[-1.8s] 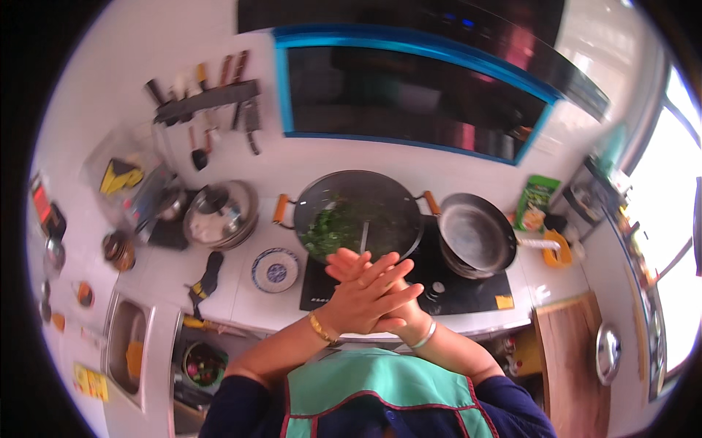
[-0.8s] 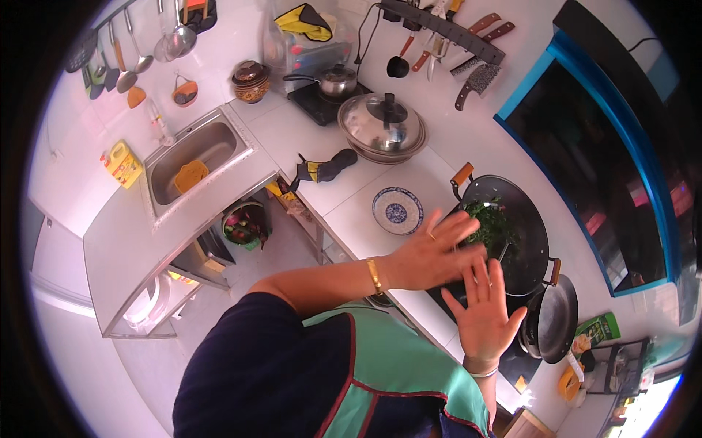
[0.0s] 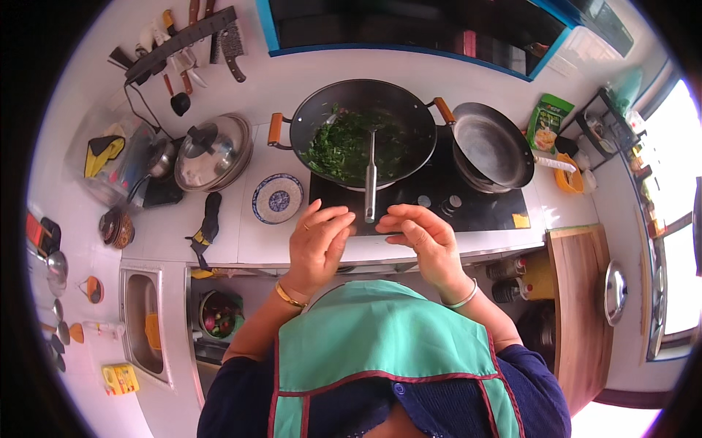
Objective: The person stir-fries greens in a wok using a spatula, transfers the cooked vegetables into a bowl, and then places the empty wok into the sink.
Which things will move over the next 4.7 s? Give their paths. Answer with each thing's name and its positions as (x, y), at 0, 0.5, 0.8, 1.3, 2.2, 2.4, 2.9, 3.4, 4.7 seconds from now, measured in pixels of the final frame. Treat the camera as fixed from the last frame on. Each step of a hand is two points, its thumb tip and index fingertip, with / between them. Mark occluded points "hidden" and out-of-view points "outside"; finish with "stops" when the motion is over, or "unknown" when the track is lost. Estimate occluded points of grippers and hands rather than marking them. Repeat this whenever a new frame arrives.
left hand: (342, 231)/(353, 215) (361, 229)/(370, 218) (358, 231)/(368, 220) (361, 231)/(370, 214) (354, 230)/(355, 197) (353, 230)/(354, 198) (351, 226)/(359, 209) (353, 226)/(361, 215) (356, 226)/(364, 219)
right hand: (404, 225)/(387, 211) (408, 231)/(395, 226) (406, 228)/(393, 224) (411, 221)/(399, 213) (398, 220)/(409, 180) (399, 220)/(408, 181) (401, 223)/(399, 196) (406, 223)/(402, 201) (407, 218)/(396, 213)

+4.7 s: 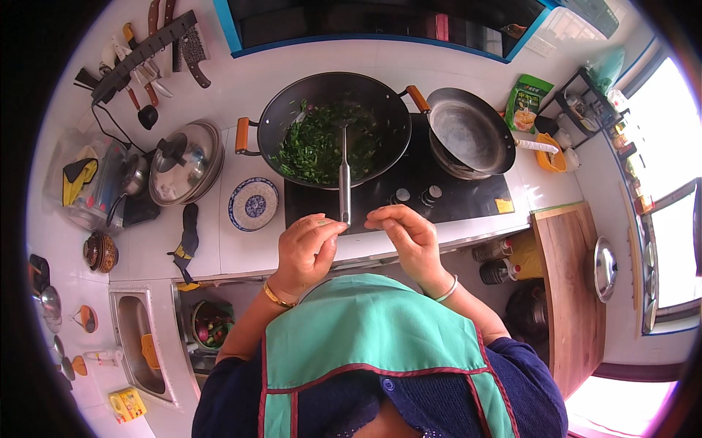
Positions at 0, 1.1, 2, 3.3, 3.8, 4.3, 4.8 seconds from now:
metal slotted spatula: (344, 168) (344, 168) (344, 168) (344, 168) (344, 168) (335, 158) (373, 118)
left hand: (333, 233)/(340, 226) (335, 234)/(342, 227) (358, 227)/(367, 219) (374, 230)/(375, 220) (335, 236)/(342, 227) (292, 196)/(300, 189) (273, 189)/(281, 182)
right hand: (385, 221)/(373, 216) (385, 225)/(373, 218) (415, 198)/(404, 193) (393, 201)/(397, 193) (398, 195)/(411, 189) (344, 206)/(331, 184) (355, 107)/(356, 98)

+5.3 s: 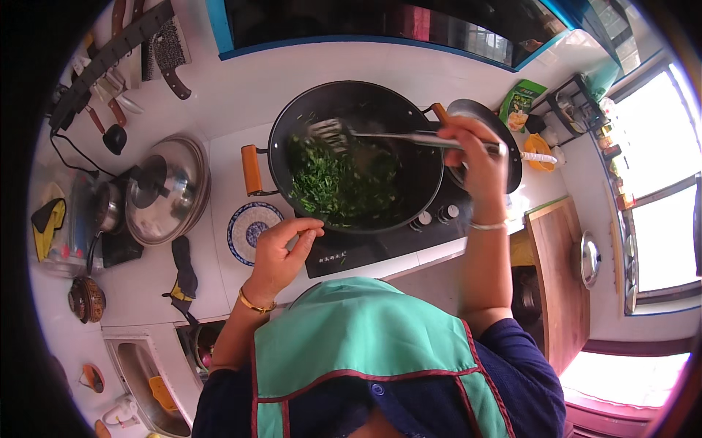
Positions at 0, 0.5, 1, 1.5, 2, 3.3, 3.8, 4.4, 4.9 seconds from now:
metal slotted spatula: (404, 137) (405, 143) (426, 123) (425, 147) (404, 138) (389, 205) (389, 205) (389, 205) (416, 172)
blue and white patterned bowl: (257, 233) (257, 233) (257, 233) (257, 233) (257, 233) (257, 233) (264, 234) (251, 208) (323, 203)
chopped leafy greens: (332, 181) (339, 186) (349, 187) (336, 175) (360, 180) (348, 154) stops
left hand: (312, 233)/(318, 225) (325, 227)/(329, 218) (328, 210)/(336, 200) (319, 208)/(325, 199) (318, 211)/(323, 201) (283, 259)/(288, 253) (244, 253)/(234, 234) (189, 247)/(194, 205) (270, 224)/(270, 198)
right hand: (462, 132)/(448, 120) (470, 135)/(457, 132) (457, 67)/(448, 93) (482, 92)/(467, 117) (461, 107)/(445, 128) (336, 288)/(335, 273) (283, 251)/(290, 239) (342, 269)/(346, 244) (443, 189)/(439, 182)

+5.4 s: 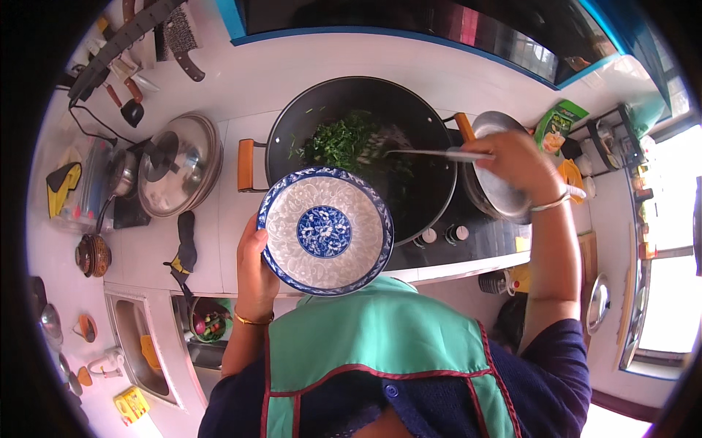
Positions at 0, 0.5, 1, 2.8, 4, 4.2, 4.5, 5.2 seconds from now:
metal slotted spatula: (444, 153) (422, 168) (455, 187) (431, 180) (460, 150) (480, 124) (483, 140) (457, 139)
blue and white patterned bowl: (325, 231) (315, 219) (336, 159) (268, 170) (321, 158) (321, 164) (299, 174) (246, 181)
chopped leafy greens: (342, 142) (338, 125) (337, 140) (269, 172) (323, 144) (325, 148) (305, 154) (254, 164)
left hand: (258, 230)/(279, 208) (257, 229)/(263, 203) (283, 181)/(294, 174) (218, 216)/(230, 194) (273, 192)/(280, 185) (271, 197)/(282, 185) (249, 212)/(263, 192) (209, 226)/(219, 207)
right hand: (478, 163)/(469, 146) (467, 205)/(465, 183) (527, 254)/(530, 237) (482, 175)/(475, 165) (548, 227)/(556, 199) (576, 218)/(590, 189) (551, 192)/(556, 175) (503, 146)/(501, 138)

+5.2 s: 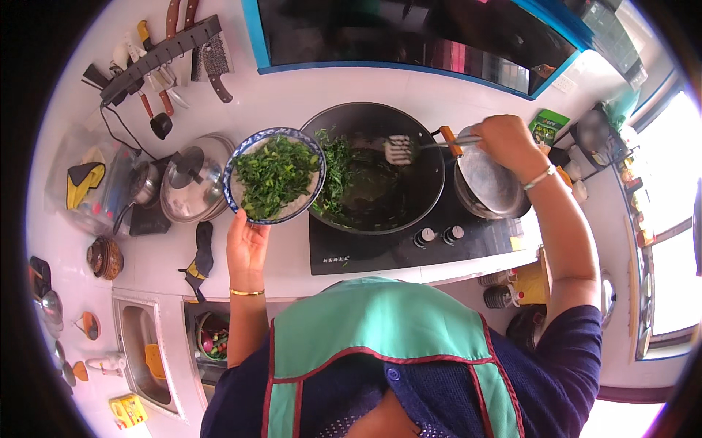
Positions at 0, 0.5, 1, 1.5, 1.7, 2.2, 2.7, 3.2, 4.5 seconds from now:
metal slotted spatula: (444, 143) (394, 106) (385, 126) (417, 101) (398, 116) (432, 129) (415, 141) (393, 144) (444, 145)
blue and white patterned bowl: (274, 176) (270, 185) (274, 184) (278, 191) (282, 192) (288, 194) (281, 197) (266, 195) (328, 178)
chopped leafy greens: (274, 176) (270, 186) (275, 185) (278, 191) (282, 192) (288, 194) (280, 196) (266, 195) (331, 174)
left hand: (239, 211)/(248, 198) (234, 223)/(242, 208) (237, 223)/(245, 206) (239, 226)/(249, 209) (240, 224)/(250, 209) (243, 224)/(256, 210) (238, 242)/(247, 224) (232, 245)/(239, 225) (294, 204)/(301, 197)
right hand: (480, 142)/(478, 137) (446, 117)/(431, 107) (440, 112)/(428, 106) (431, 78)/(432, 77) (414, 88)/(418, 82) (435, 94)/(442, 89) (419, 94)/(424, 98) (429, 119)/(433, 123) (509, 180)/(508, 161)

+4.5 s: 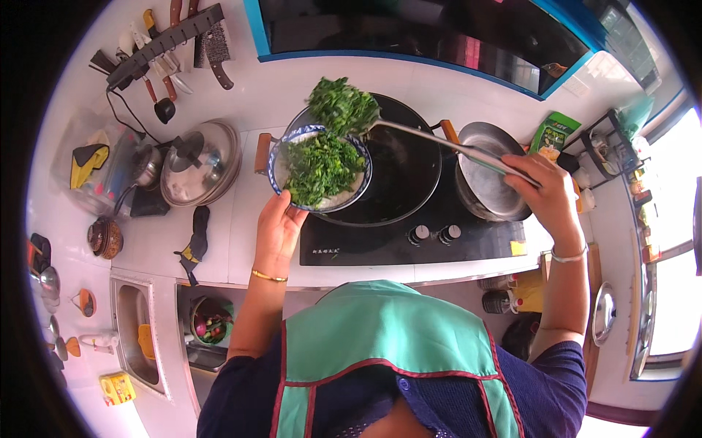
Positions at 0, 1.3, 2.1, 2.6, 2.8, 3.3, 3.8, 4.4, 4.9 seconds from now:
metal slotted spatula: (439, 140) (391, 131) (430, 124) (386, 153) (398, 138) (439, 125) (438, 107) (382, 107) (401, 95)
blue and white patterned bowl: (319, 169) (265, 217) (270, 226) (266, 228) (272, 219) (308, 170) (309, 193) (283, 250) (300, 252)
chopped leafy greens: (322, 164) (265, 217) (269, 226) (266, 227) (271, 219) (308, 168) (309, 193) (283, 250) (301, 253)
left hand: (283, 193)/(291, 187) (229, 259)/(237, 240) (231, 266)/(239, 249) (230, 266)/(239, 249) (233, 254)/(242, 238) (268, 202)/(278, 191) (269, 227)/(278, 212) (251, 280)/(258, 264) (266, 273)/(275, 262)
right hand: (507, 181)/(507, 161) (443, 139)/(435, 125) (472, 105)/(469, 103) (439, 141)/(432, 139) (466, 133)/(459, 129) (533, 140)/(528, 122) (503, 114)/(498, 102) (437, 89)/(430, 81) (425, 73)/(422, 71)

